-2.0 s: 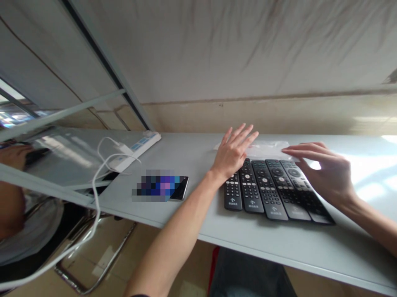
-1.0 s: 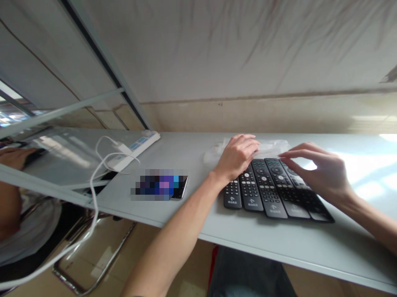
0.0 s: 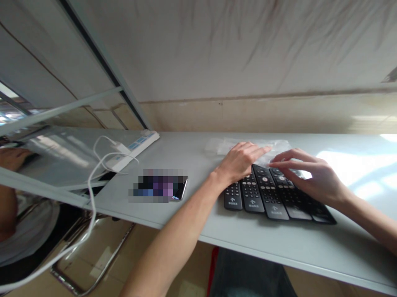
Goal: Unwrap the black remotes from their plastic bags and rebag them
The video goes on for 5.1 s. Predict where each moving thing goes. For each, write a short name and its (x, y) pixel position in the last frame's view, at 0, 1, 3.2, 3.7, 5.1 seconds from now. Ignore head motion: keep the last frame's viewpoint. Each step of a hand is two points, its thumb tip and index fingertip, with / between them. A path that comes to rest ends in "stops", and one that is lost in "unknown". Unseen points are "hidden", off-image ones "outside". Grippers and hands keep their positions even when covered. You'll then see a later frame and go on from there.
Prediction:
black remote control: (309, 195) (309, 195) (318, 128) (286, 157) (283, 136)
clear plastic sleeve bag: (241, 152) (234, 156) (225, 152) (225, 152) (252, 138)
left hand: (247, 157)/(270, 150) (260, 164)/(265, 160) (256, 159)/(258, 154) (251, 159)/(254, 156) (239, 144)/(247, 129)
right hand: (281, 169)/(268, 169) (276, 178)/(257, 169) (329, 117)/(336, 129) (305, 137)/(303, 143) (305, 133)/(321, 139)

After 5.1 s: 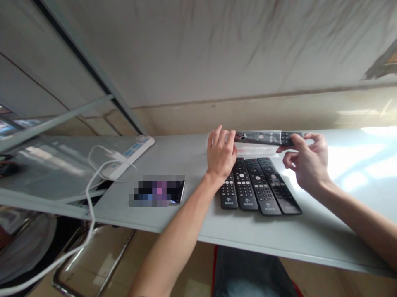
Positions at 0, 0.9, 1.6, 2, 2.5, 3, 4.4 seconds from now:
black remote control: (270, 138) (251, 148) (229, 152) (230, 151) (232, 151) (253, 143) (314, 158)
clear plastic sleeve bag: (244, 139) (237, 152) (239, 150) (241, 148) (241, 145) (258, 136) (309, 144)
left hand: (232, 146)/(239, 131) (233, 151)/(236, 146) (237, 150)/(240, 145) (237, 151)/(242, 141) (239, 152)/(244, 138) (245, 152)/(246, 139) (252, 165)/(258, 160)
right hand: (291, 134)/(306, 138) (276, 144)/(284, 141) (267, 152)/(255, 149) (271, 147)/(273, 152) (277, 143)/(286, 146) (297, 131)/(313, 130) (291, 146)/(303, 128)

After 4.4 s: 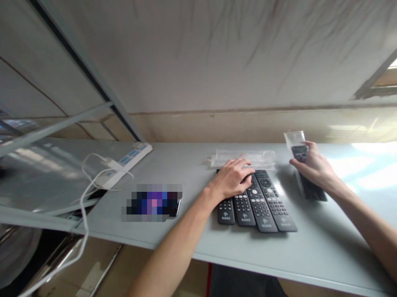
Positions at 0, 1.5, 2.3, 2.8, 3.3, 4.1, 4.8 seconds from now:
black remote control: (309, 172) hidden hidden hidden (317, 193) stops
clear plastic sleeve bag: (305, 165) (315, 190) stops
clear plastic sleeve bag: (243, 158) (243, 158) (244, 163) (239, 155) (274, 165) (249, 150) (246, 153)
left hand: (249, 178)/(255, 173) (258, 186)/(257, 171) (260, 186)/(258, 172) unknown
right hand: (287, 159)/(299, 142) (272, 165)/(267, 165) (273, 161)/(275, 166) (269, 174)/(262, 172) (261, 180)/(256, 162) (271, 172)/(291, 155) (273, 167)/(277, 158)

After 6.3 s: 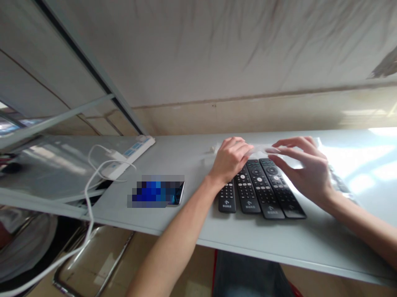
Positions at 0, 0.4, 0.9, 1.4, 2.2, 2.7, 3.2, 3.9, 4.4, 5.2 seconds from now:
black remote control: (282, 187) (282, 187) (282, 187) (282, 187) (282, 187) (282, 187) (282, 187) (282, 187) (284, 185) (288, 160)
clear plastic sleeve bag: (245, 153) (243, 152) (225, 155) (224, 157) (222, 158) (223, 159) (222, 155) (221, 155) stops
left hand: (252, 153)/(253, 151) (237, 151)/(251, 145) (244, 156)/(257, 149) (246, 159)/(253, 151) (257, 161)/(258, 154) (259, 167)/(261, 155) (248, 163)/(256, 161) (250, 161)/(250, 163) (248, 163)/(253, 160) (246, 156)/(249, 156)
right hand: (273, 156)/(269, 154) (272, 156)/(269, 155) (265, 165)/(249, 160) (269, 164)/(254, 155) (269, 167)/(250, 158) (271, 166)/(256, 165) (265, 172)/(246, 169) (277, 162)/(266, 155) (286, 193)/(281, 169) (306, 136)/(307, 139)

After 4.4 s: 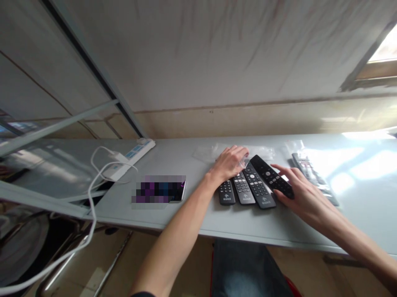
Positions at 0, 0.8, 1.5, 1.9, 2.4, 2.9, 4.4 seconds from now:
black remote control: (272, 177) (275, 157) (255, 157) (259, 153) (257, 155) (258, 154) (272, 145)
clear plastic sleeve bag: (218, 155) (216, 154) (214, 151) (213, 152) (208, 153) (212, 152) (222, 154)
left hand: (242, 161)/(247, 159) (240, 156)/(243, 155) (242, 154)/(247, 153) (254, 158)/(253, 150) (214, 152)/(223, 146) (218, 151)/(224, 154) (247, 160)/(246, 146)
right hand: (275, 185)/(270, 165) (289, 137)/(290, 140) (268, 154)/(281, 151) (272, 145)/(282, 144) (273, 146)/(279, 145) (274, 144)/(281, 144) (295, 133)/(303, 135)

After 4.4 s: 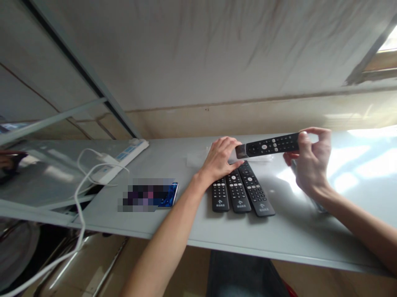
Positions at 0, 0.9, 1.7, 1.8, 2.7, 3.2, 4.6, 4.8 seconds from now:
black remote control: (270, 146) (244, 160) (249, 153) (235, 156) (246, 143) (270, 143) hidden hidden
clear plastic sleeve bag: (217, 156) (217, 162) (243, 153) (243, 153) (262, 137) (291, 134) hidden hidden
left hand: (244, 162)/(243, 147) (249, 162)/(261, 141) (242, 159)/(239, 153) (241, 158)/(237, 153) (243, 152)/(237, 143) (250, 162)/(252, 141) (243, 164)/(244, 166) (242, 164)/(244, 166)
right hand: (297, 133)/(306, 134) (258, 153)/(275, 158) (277, 140)/(279, 149) (271, 144)/(264, 153) (290, 133)/(298, 131) (273, 142)/(271, 150) unknown

